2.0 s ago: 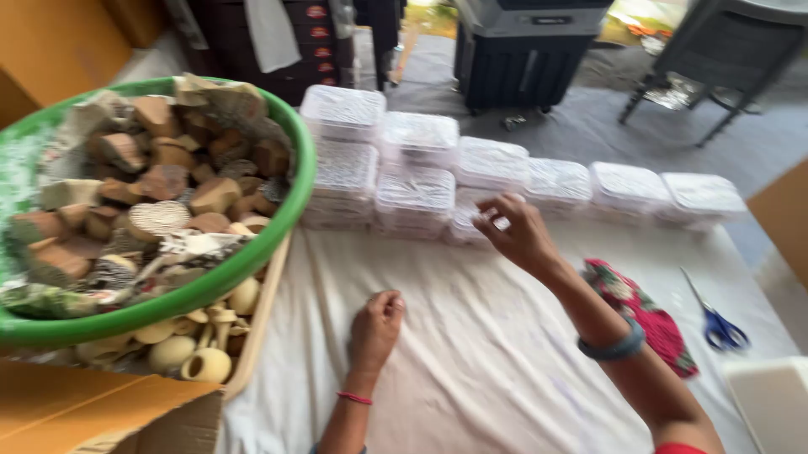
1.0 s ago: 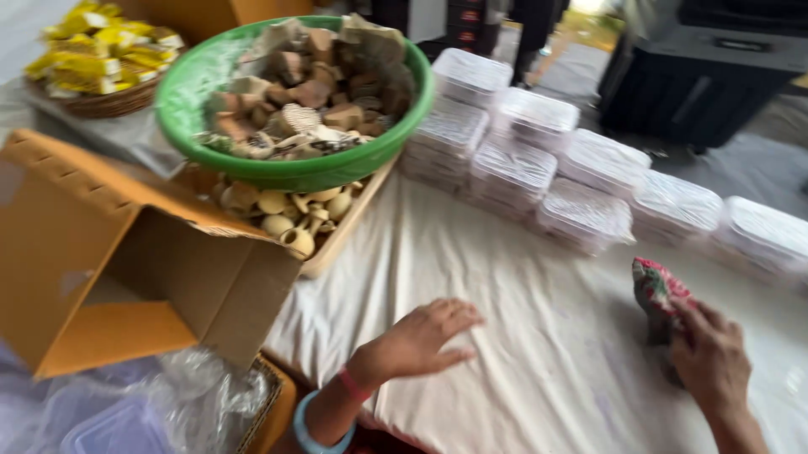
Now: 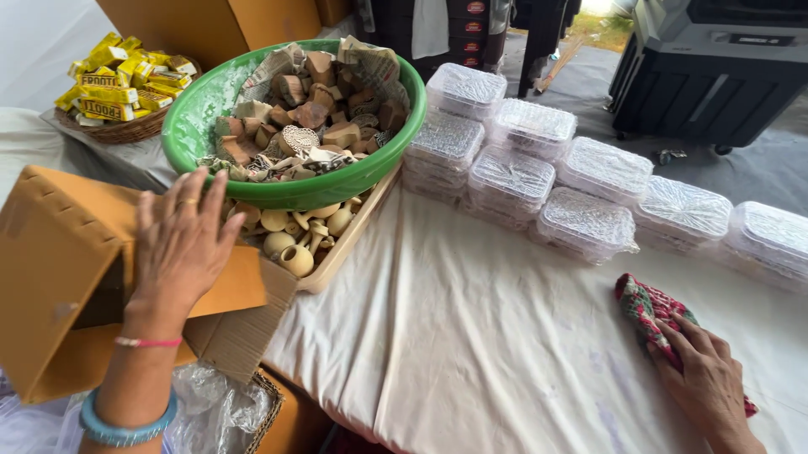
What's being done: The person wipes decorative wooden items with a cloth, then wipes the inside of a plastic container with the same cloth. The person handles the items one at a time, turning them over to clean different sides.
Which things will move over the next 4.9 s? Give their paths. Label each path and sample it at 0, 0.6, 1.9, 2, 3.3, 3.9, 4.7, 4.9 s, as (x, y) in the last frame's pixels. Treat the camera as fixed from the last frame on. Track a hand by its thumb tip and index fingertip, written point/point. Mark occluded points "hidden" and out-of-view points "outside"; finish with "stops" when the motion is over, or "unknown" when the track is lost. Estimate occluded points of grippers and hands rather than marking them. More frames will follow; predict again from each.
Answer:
red and green patterned cloth: (656, 318) (653, 317) (657, 316) (657, 316) (656, 318) (598, 290) (617, 292) (588, 310)
small open cardboard box: (120, 284) (88, 300) (106, 260) (106, 260) hidden hidden hidden hidden
carved wooden printing block: hidden hidden hidden hidden (531, 275) (564, 305) (577, 311) (584, 296)
left hand: (241, 216)/(221, 173) (147, 269)/(109, 230) (325, 124)/(311, 99) (325, 127)/(312, 100) (524, 243)/(549, 258) (571, 275)/(595, 288) (574, 282)/(600, 288) (575, 274)/(601, 284)
right hand: (652, 352)/(662, 322) (652, 352)/(661, 321) (653, 350)/(663, 321) (654, 352)/(664, 321) (656, 339)/(665, 324) (587, 315)/(596, 311) (606, 318)/(617, 294) (580, 330)/(590, 310)

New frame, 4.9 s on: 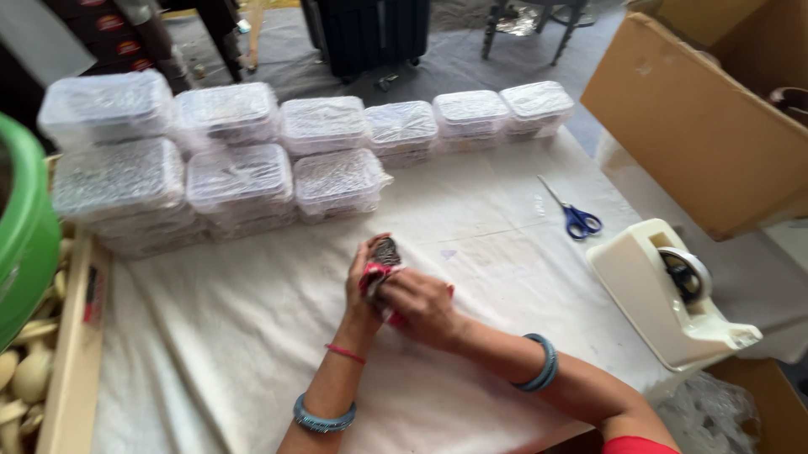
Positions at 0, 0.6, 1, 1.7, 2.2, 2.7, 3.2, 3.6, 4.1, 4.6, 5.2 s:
red and green patterned cloth: (377, 280) (395, 267) (390, 281) (410, 249) (398, 267) (425, 252) (404, 245) (411, 234) (431, 241) (416, 243) (417, 243)
carved wooden printing block: (383, 256) (383, 271) (389, 257) (386, 261) (367, 258) (391, 252) (380, 250) (397, 258) (389, 248) (394, 247) (388, 234)
left hand: (363, 243)/(388, 237) (366, 246)/(393, 238) (363, 247)/(389, 240) (366, 241)/(385, 244) (345, 246)/(368, 249) (368, 245)/(381, 239) (403, 256)/(377, 225) (416, 266)/(393, 237) (405, 259)/(381, 227) (380, 250)/(384, 229) (371, 247)/(369, 233)
right hand: (389, 296)/(381, 276) (404, 282)/(403, 263) (397, 303)/(393, 284) (411, 248)/(408, 234) (398, 271)/(396, 262) (410, 247)/(415, 238) (408, 261)/(405, 237) (414, 248)/(412, 228) (428, 231)/(426, 215) (398, 266)/(411, 226) (404, 259)/(410, 224)

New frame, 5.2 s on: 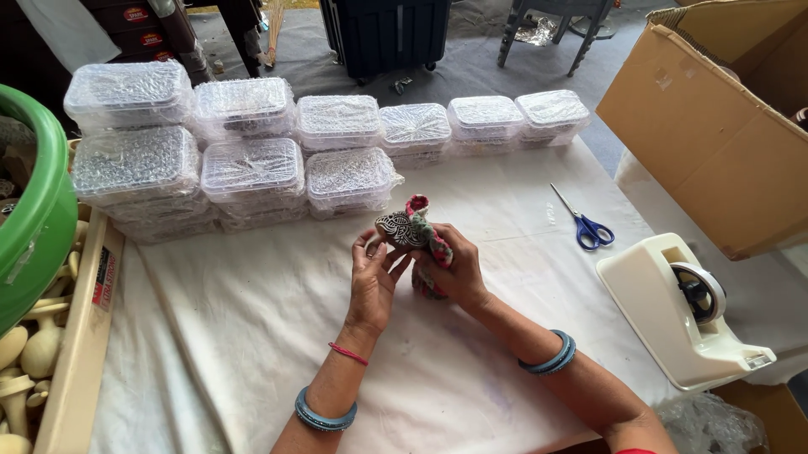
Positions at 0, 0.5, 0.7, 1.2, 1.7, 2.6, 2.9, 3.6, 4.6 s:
red and green patterned cloth: (429, 242) (444, 237) (407, 240) (404, 244) (433, 241) (437, 254) (429, 250) (439, 254) (417, 267)
carved wooden printing block: (400, 231) (393, 237) (388, 249) (390, 258) (397, 240) (391, 233) (412, 245) (418, 241) (395, 264)
left hand: (382, 243)/(381, 230) (397, 246)/(380, 224) (409, 259)/(392, 224) (407, 264)/(394, 226) (403, 250)/(383, 221) (392, 250)/(379, 225) (412, 263)/(406, 228) (425, 260)/(409, 230) (378, 241)/(393, 222)
right hand: (415, 256)/(423, 222) (433, 234)/(443, 225) (408, 264)/(405, 238) (402, 270)/(403, 245) (432, 238)/(435, 217) (440, 253)/(439, 240) (436, 234)/(428, 216) (440, 232)/(445, 233) (416, 256)/(404, 242)

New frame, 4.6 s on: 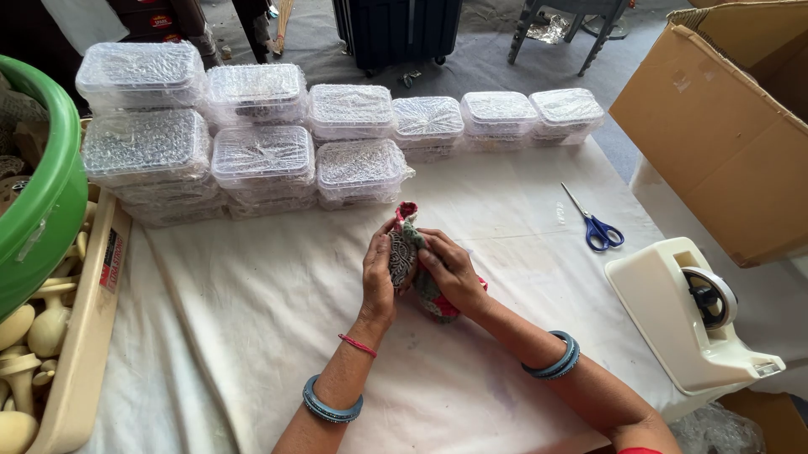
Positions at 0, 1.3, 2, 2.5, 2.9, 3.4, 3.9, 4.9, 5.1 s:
red and green patterned cloth: (423, 262) (441, 261) (396, 257) (394, 273) (417, 258) (407, 264) (410, 283) (396, 259) (408, 255)
carved wooden printing block: (400, 259) (392, 241) (384, 258) (375, 245) (396, 255) (396, 270) (383, 257) (383, 262) (382, 244)
left hand: (385, 235)/(399, 216) (371, 233)/(389, 226) (358, 235)/(398, 236) (343, 237)/(380, 235) (383, 232)/(394, 215) (377, 233)/(403, 236) (361, 231)/(383, 226) (358, 230)/(392, 224) (358, 229)/(385, 220)
right hand: (422, 250)/(410, 236) (439, 241)/(443, 237) (395, 287)/(391, 246) (408, 300)/(394, 285) (417, 256)/(412, 233) (413, 273)/(406, 257) (409, 310)/(405, 297) (396, 287)/(394, 241) (409, 280)/(407, 254)

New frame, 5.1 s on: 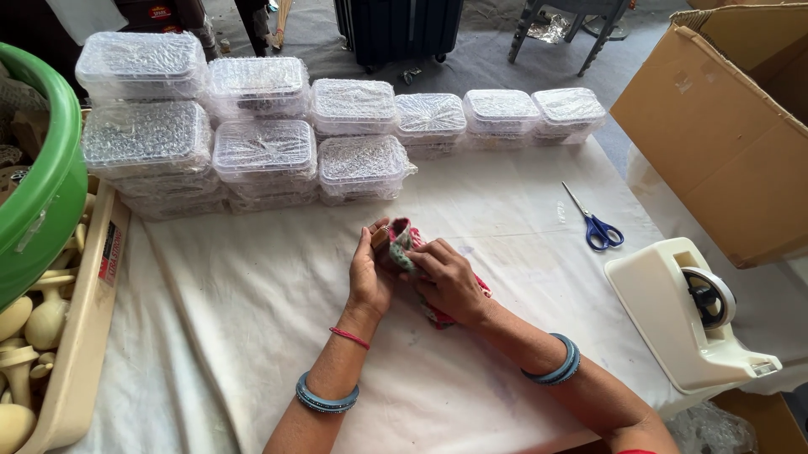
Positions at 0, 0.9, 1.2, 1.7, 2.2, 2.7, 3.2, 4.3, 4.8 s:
red and green patterned cloth: (409, 255) (413, 262) (439, 258) (414, 260) (429, 261) (426, 258) (437, 266) (427, 256) (431, 252)
carved wooden printing block: (384, 243) (398, 241) (395, 247) (395, 258) (413, 260) (409, 259) (401, 233) (404, 247) (406, 243)
left hand: (359, 228)/(386, 219) (383, 231)/(402, 224) (371, 232)/(385, 217) (373, 229)/(392, 209) (406, 237)/(416, 250) (400, 238)/(419, 246) (395, 235)/(397, 222) (419, 253)/(400, 226) (419, 253)/(399, 231)
right hand: (411, 279)/(408, 253) (415, 291)/(409, 276) (424, 255)/(436, 245) (396, 297)/(408, 231) (405, 283)/(426, 234) (398, 287)/(416, 230) (420, 251)/(434, 243) (433, 244)/(427, 217) (442, 246)/(425, 219)

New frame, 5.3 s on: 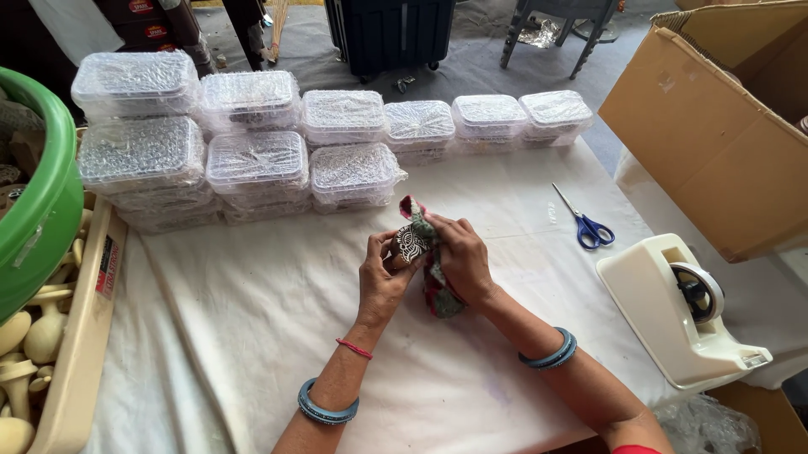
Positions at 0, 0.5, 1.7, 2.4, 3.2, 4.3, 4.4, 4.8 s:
red and green patterned cloth: (432, 259) (441, 271) (427, 267) (437, 259) (431, 270) (417, 261) (416, 265) (422, 255)
carved wooden printing block: (405, 247) (420, 249) (395, 243) (415, 245) (402, 240) (383, 240) (381, 236) (401, 240)
left hand: (422, 257)/(400, 234) (433, 265)/(412, 240) (391, 244)/(378, 221) (412, 252)/(399, 232) (392, 243)/(392, 223) (398, 246)/(379, 230) (388, 243)/(372, 232) (399, 243)/(396, 241)
right hand: (442, 242)/(426, 216) (435, 232)/(430, 226) (404, 269)/(423, 244) (439, 240)/(435, 222) (409, 262)/(420, 230) (426, 265)/(411, 233) (425, 267)/(410, 245) (421, 250)/(420, 215)

